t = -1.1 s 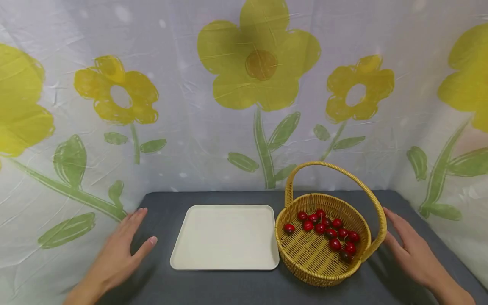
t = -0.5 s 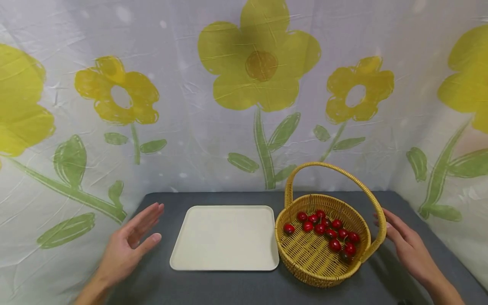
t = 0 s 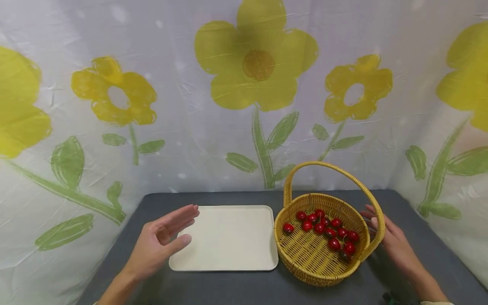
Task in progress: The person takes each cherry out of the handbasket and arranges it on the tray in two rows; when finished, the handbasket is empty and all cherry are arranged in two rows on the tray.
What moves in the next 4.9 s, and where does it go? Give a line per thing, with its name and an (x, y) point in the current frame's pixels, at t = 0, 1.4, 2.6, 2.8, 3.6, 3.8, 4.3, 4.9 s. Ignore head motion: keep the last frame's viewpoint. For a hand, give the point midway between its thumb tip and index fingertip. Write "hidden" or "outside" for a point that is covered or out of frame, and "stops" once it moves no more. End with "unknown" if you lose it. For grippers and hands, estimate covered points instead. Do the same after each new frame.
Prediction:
red cherry: (287, 228) (287, 228) hidden hidden (307, 236) (308, 235) (281, 236) (236, 233)
left hand: (186, 220) (282, 228) (290, 235) (289, 235) (305, 236) (305, 234) (278, 236) (233, 233)
right hand: (360, 210) (349, 211) stops

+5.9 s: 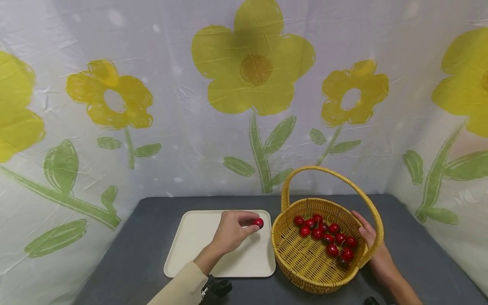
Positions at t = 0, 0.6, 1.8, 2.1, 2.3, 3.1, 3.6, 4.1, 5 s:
left hand: (254, 222) (261, 223) (258, 217) (263, 220) (273, 229) (333, 261) (339, 259) (336, 264) (346, 258)

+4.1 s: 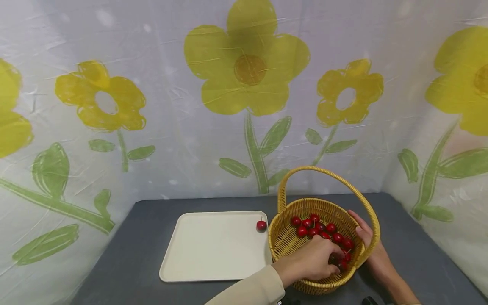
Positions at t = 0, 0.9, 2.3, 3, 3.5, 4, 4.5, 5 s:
red cherry: (334, 259) (345, 257) (247, 242) (244, 225) (249, 222) (250, 226) stops
left hand: (334, 264) (344, 258) (244, 242) (239, 224) (245, 221) (246, 225) (246, 222) (257, 220)

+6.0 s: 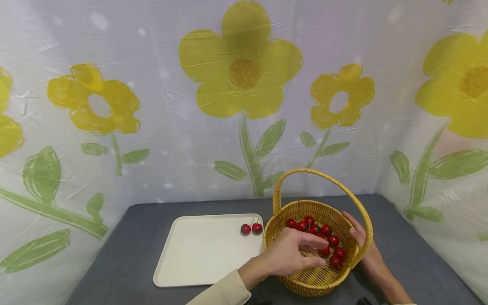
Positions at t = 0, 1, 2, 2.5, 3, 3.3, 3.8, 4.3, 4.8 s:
red cherry: (335, 263) hidden hidden hidden (326, 256) (324, 248) (300, 247) (234, 232) (208, 231)
left hand: (319, 252) (325, 264) (323, 257) (318, 261) (320, 253) (319, 246) (297, 244) (233, 230) (205, 230)

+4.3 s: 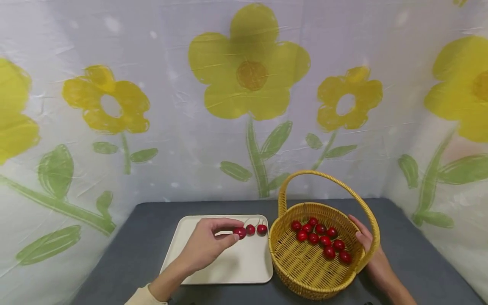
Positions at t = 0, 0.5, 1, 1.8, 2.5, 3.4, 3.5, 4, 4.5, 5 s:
red cherry: (239, 232) (213, 231) (226, 226) (237, 228) stops
left hand: (238, 230) (210, 230) (222, 225) (233, 227) (233, 226) (278, 236) (289, 240) (324, 245) (332, 246) (325, 254)

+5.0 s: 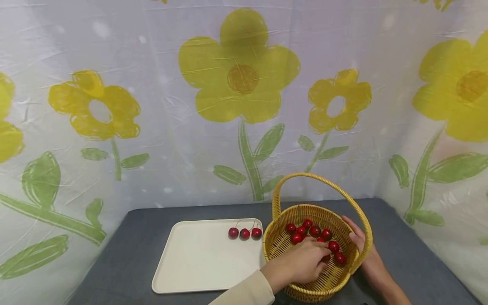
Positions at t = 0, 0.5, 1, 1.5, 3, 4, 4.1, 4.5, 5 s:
red cherry: (326, 258) (333, 277) (330, 281) (332, 280) (253, 257) (207, 239) (212, 238) (218, 233) (222, 233)
left hand: (320, 256) (325, 272) (325, 281) (329, 279) (251, 254) (205, 239) (209, 237) (216, 233) (219, 232)

